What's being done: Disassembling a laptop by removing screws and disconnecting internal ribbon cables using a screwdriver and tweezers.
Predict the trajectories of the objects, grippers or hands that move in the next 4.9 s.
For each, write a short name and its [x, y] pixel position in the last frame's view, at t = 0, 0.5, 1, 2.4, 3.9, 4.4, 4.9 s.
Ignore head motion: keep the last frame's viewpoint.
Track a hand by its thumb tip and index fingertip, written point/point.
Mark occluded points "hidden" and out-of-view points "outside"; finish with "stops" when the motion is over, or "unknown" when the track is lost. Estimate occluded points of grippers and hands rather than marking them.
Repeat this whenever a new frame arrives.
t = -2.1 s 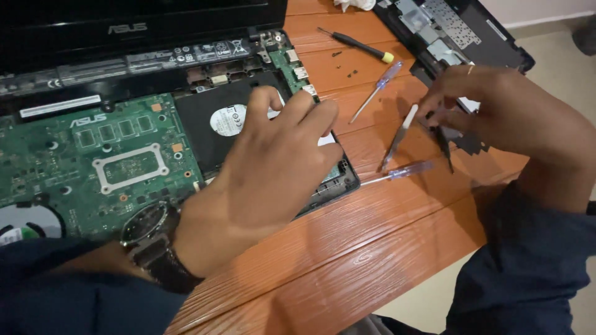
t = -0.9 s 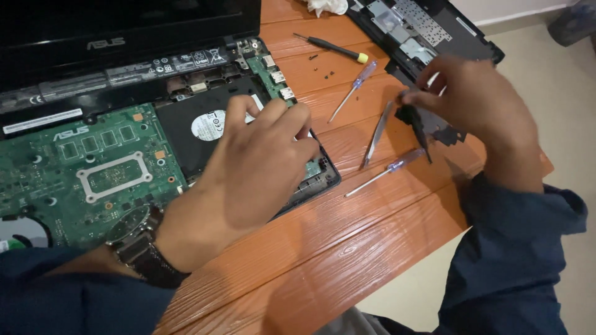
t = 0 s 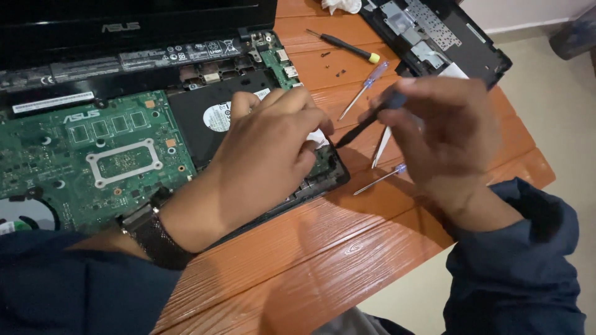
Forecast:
black screwdriver with blue cap: [369, 120] [359, 127] [358, 130] [362, 133] [353, 128] [355, 130] [356, 135]
left hand: [305, 144]/[327, 136] [308, 150]/[333, 133] [312, 153]/[333, 139] [338, 150]/[341, 144] [323, 147]/[344, 144] [331, 156]/[343, 146] [319, 153]/[351, 130]
right hand: [382, 119]/[412, 88] [380, 122]/[413, 99] [375, 127]/[407, 104] [352, 141]/[409, 104] [352, 140]/[382, 86] [347, 141]/[385, 113] [371, 133]/[402, 98]

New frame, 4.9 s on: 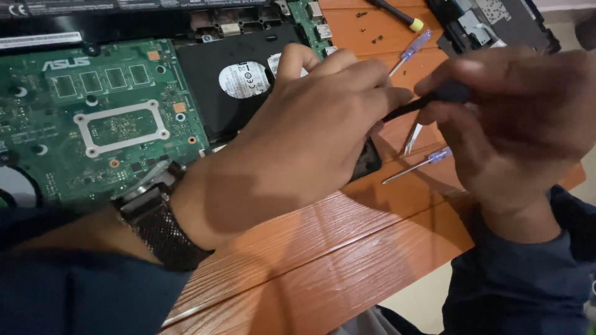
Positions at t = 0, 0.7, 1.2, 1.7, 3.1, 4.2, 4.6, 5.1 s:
black screwdriver with blue cap: [413, 105] [416, 113] [516, 114] [336, 79] [254, 109] [234, 81] [226, 54] [232, 67]
left hand: [363, 122]/[409, 98] [381, 132]/[409, 107] [366, 70]/[381, 62] [230, 113]/[243, 110] [208, 116]/[221, 123] [220, 118]/[242, 109] [222, 97]/[227, 82] [231, 104]/[238, 90]
right hand: [427, 105]/[489, 63] [435, 102]/[482, 76] [584, 107]/[565, 102] [362, 63]/[458, 8] [309, 117]/[304, 79] [249, 96]/[262, 20] [225, 69]/outside [235, 73]/[282, 31]

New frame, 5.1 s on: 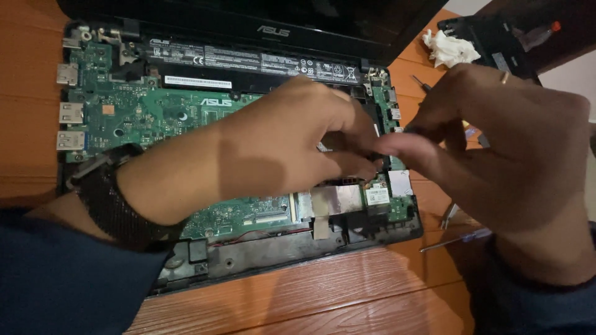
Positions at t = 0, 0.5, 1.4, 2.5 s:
black screwdriver with blue cap: [374, 149] [377, 142] [389, 148] [398, 162]
left hand: [368, 176]/[370, 165] [359, 155]/[373, 157] [360, 164]/[378, 164] [339, 179]/[353, 160]
right hand: [375, 153]/[423, 136] [392, 143]/[410, 118] [398, 156]/[415, 136] [411, 170]/[428, 144]

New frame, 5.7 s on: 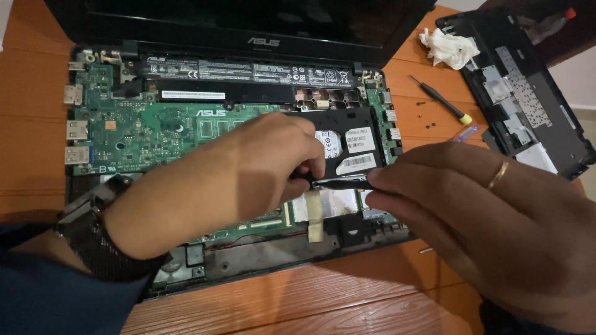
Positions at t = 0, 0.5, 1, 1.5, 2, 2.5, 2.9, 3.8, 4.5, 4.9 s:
black screwdriver with blue cap: [359, 184] [349, 184] [348, 186] [352, 171] [358, 176] [351, 174] [350, 174] [350, 164] [351, 170] [356, 176]
left hand: [297, 193]/[307, 183] [319, 196]/[320, 194] [321, 198]/[328, 194] [329, 193]/[332, 196] [329, 193]/[342, 191] [309, 186]/[336, 189] [304, 195]/[335, 197] [319, 194]/[319, 197] [314, 186]/[339, 186] [336, 197]/[340, 184]

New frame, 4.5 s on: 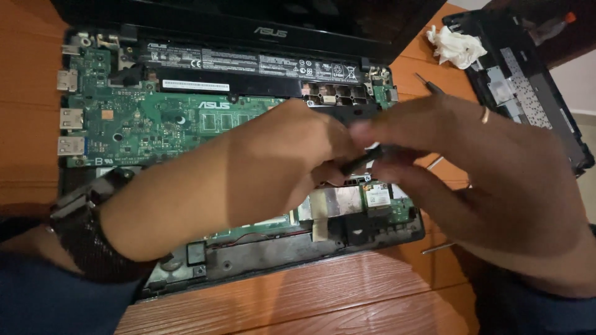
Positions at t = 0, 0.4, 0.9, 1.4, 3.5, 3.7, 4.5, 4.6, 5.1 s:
black screwdriver with blue cap: [361, 161] [366, 168] [358, 169] [369, 172] [429, 280] [467, 212] [348, 159] [337, 153] [338, 139]
left hand: [322, 177]/[347, 178] [344, 188]/[349, 176] [346, 201]/[359, 174] [315, 179]/[373, 165] [290, 232]/[336, 249] [297, 224]/[328, 229] [260, 169]/[311, 139] [229, 150]/[298, 122] [172, 98]/[237, 91]
right hand: [380, 179]/[374, 134] [350, 181]/[407, 148] [352, 185]/[390, 160] [386, 186]/[408, 158] unknown

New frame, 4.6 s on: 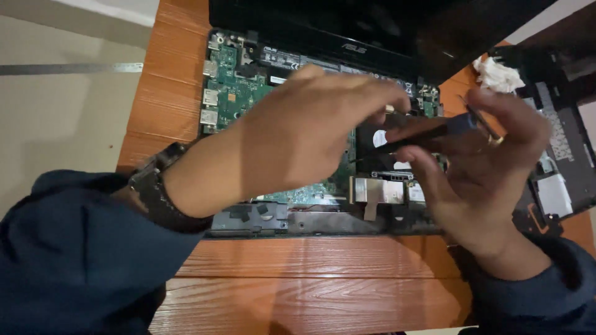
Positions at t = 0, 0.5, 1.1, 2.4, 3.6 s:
black screwdriver with blue cap: [417, 139] [410, 132] [416, 97] hidden hidden
left hand: [336, 125]/[399, 111] [311, 81]/[368, 82] [239, 256]/[272, 201] [265, 226]/[284, 187] [304, 255]/[317, 232]
right hand: [405, 153]/[487, 97] [398, 145]/[452, 99] [426, 96]/[465, 64] [483, 122]/[509, 105] unknown

